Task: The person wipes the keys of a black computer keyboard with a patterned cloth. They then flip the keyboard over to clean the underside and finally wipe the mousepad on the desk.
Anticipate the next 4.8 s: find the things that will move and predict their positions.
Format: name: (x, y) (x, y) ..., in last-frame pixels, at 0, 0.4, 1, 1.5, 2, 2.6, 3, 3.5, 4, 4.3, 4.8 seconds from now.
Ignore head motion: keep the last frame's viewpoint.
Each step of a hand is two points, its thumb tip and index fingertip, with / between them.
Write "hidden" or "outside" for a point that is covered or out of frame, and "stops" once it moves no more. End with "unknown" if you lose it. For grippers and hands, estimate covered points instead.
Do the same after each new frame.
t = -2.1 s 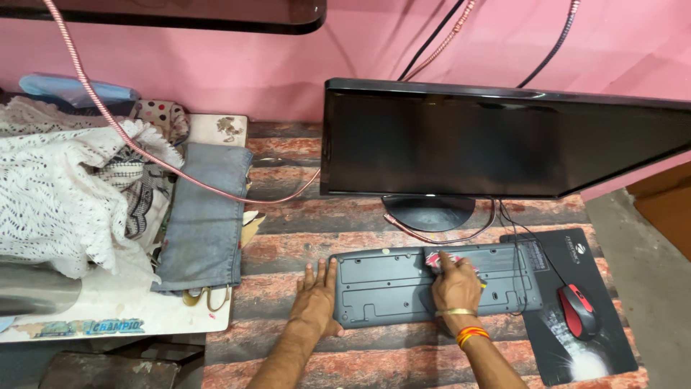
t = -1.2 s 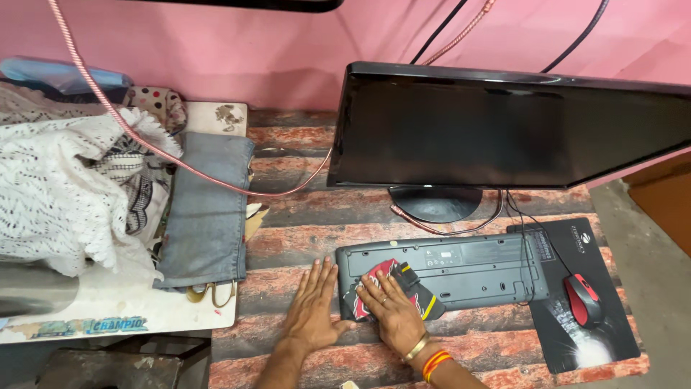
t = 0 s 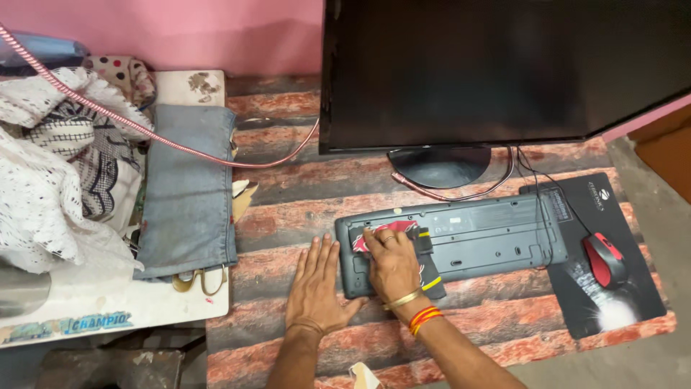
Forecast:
patterned red, grey and yellow cloth: (399, 253) (428, 246) (406, 260) (401, 269) (400, 267) (413, 256) (434, 243) (446, 250) (426, 265) (440, 267) (419, 274)
left hand: (363, 301)/(333, 240) (370, 301)/(336, 240) (368, 296)/(337, 235) (364, 296)/(336, 236) (362, 290)/(340, 234) (365, 286)/(340, 233) (367, 288)/(340, 234) (368, 288)/(343, 233) (369, 290)/(342, 234) stops
right hand: (379, 254)/(367, 230) (410, 242)/(398, 220) (384, 262)/(364, 242) (375, 272)/(357, 253) (377, 272)/(364, 246) (392, 262)/(380, 235) (412, 241)/(409, 215) (433, 251)/(418, 227) (412, 277)/(388, 258) (424, 271)/(408, 251) (403, 291)/(377, 275)

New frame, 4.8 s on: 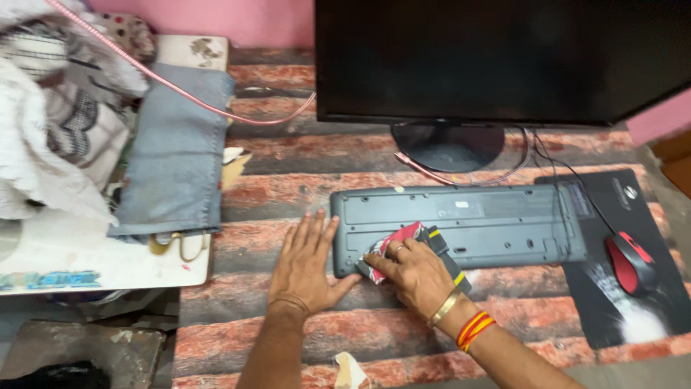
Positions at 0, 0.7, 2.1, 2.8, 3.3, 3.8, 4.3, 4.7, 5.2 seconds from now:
patterned red, grey and yellow cloth: (413, 255) (404, 265) (401, 261) (455, 256) (426, 278) (406, 299) (491, 249) (477, 247) (444, 251)
right hand: (396, 274)/(367, 255) (385, 265)/(361, 242) (375, 267)/(363, 239) (437, 250)/(423, 232) (412, 265)/(406, 241) (398, 280)/(393, 257) (486, 227)/(499, 219) (467, 257)/(449, 240) (441, 259)/(427, 238)

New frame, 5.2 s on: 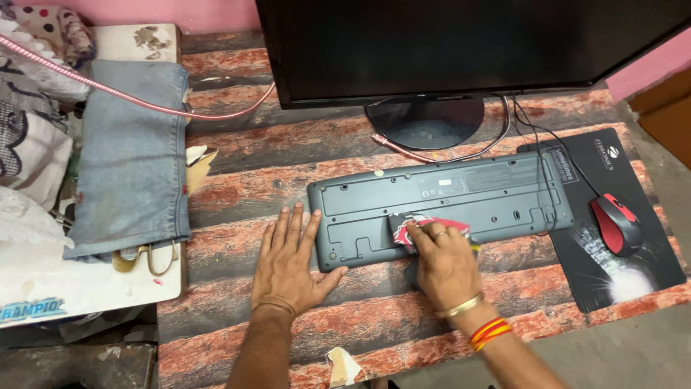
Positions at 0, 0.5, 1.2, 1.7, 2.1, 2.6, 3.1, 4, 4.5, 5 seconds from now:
patterned red, grey and yellow cloth: (430, 238) (446, 229) (469, 233) (460, 259) (460, 255) (443, 270) (493, 256) (451, 242) (459, 221) (495, 209)
right hand: (427, 246)/(412, 226) (441, 245)/(420, 230) (464, 241)/(455, 214) (452, 260)/(447, 232) (458, 264)/(455, 231) (446, 268)/(450, 236) (501, 260)/(490, 231) (457, 231)/(456, 211) (464, 205)/(463, 188) (505, 186)/(505, 168)

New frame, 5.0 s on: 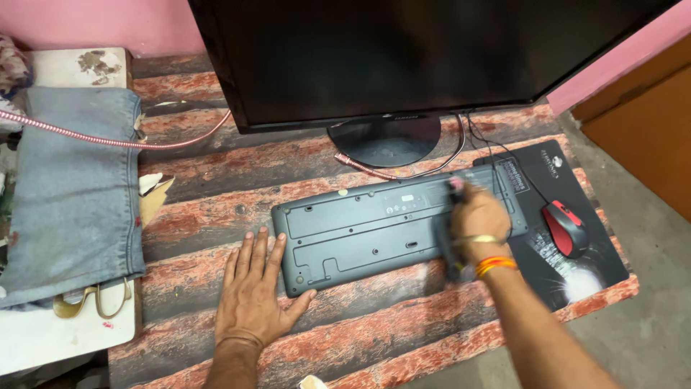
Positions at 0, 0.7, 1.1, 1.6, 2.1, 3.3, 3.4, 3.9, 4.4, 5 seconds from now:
patterned red, grey and yellow cloth: (456, 221) (441, 201) (492, 188) (480, 207) (453, 236) (522, 238) (517, 221) (350, 223) (454, 218) (377, 250)
right hand: (463, 199)/(462, 182) (425, 197)/(414, 180) (485, 197)/(471, 168) (475, 224)/(456, 202) (453, 255)/(428, 229) (517, 250)/(514, 221) (514, 222)/(513, 198) (333, 242)/(315, 210) (445, 241)/(430, 206) (373, 282)/(350, 254)

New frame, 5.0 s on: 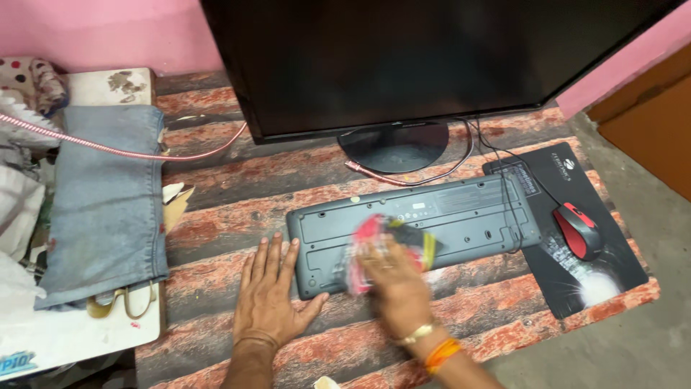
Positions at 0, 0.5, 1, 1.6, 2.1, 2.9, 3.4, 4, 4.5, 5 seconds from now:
patterned red, grey and yellow cloth: (387, 251) (392, 260) (469, 247) (449, 258) (425, 259) (527, 240) (516, 249) (499, 162) (542, 190) (597, 249)
black computer keyboard: (415, 234) (415, 234) (415, 234) (415, 234) (415, 234) (415, 234) (421, 217) (421, 203) (381, 238) (397, 226)
left hand: (324, 292)/(295, 232) (323, 291)/(293, 233) (324, 287)/(294, 230) (315, 291)/(288, 235) (314, 293)/(288, 237) (341, 255)/(315, 199) (333, 210)/(306, 206) (302, 176)/(284, 196) (293, 211)/(269, 226) (527, 233)/(512, 203)
right hand: (383, 281)/(361, 254) (385, 292)/(372, 254) (463, 276)/(452, 236) (447, 288)/(433, 250) (419, 289)/(410, 254) (552, 218)/(550, 227) (536, 220)/(538, 224) (538, 149)/(531, 170) (577, 172)/(564, 190) (618, 227)/(605, 230)

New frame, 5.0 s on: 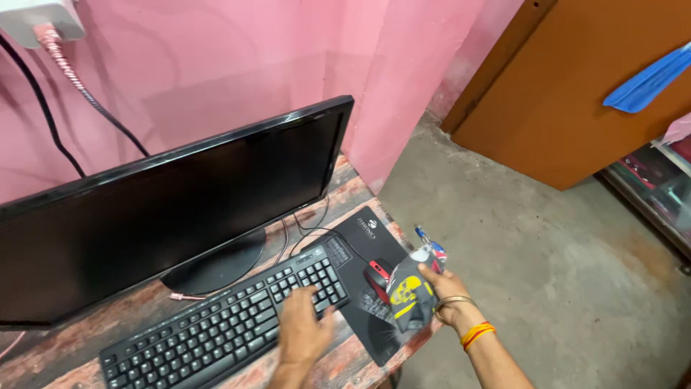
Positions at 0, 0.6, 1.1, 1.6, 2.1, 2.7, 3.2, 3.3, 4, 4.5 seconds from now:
patterned red, grey and yellow cloth: (415, 287) (392, 274) (391, 272) (381, 271) (384, 270) (394, 270) (409, 291) (412, 282) (389, 253) (409, 273)
red and black wired mouse: (381, 281) (380, 297) (386, 297) (385, 292) (383, 291) (385, 284) (387, 280) (389, 279) (389, 276) (384, 281)
left hand: (332, 309)/(315, 287) (394, 310)/(363, 297) (401, 306)/(373, 287) (404, 307)/(369, 283) (400, 302)/(369, 284) (400, 305)/(369, 281) (404, 297)/(370, 279) (405, 291)/(367, 276) (387, 275)/(394, 266) (399, 281)/(369, 282)
right hand: (422, 265)/(419, 267) (408, 284)/(390, 264) (400, 293)/(378, 273) (382, 283)/(369, 266) (392, 287)/(380, 269) (394, 279)/(387, 257) (414, 299)/(404, 283) (417, 288)/(412, 284) (398, 265)/(389, 253) (416, 280)/(404, 265)

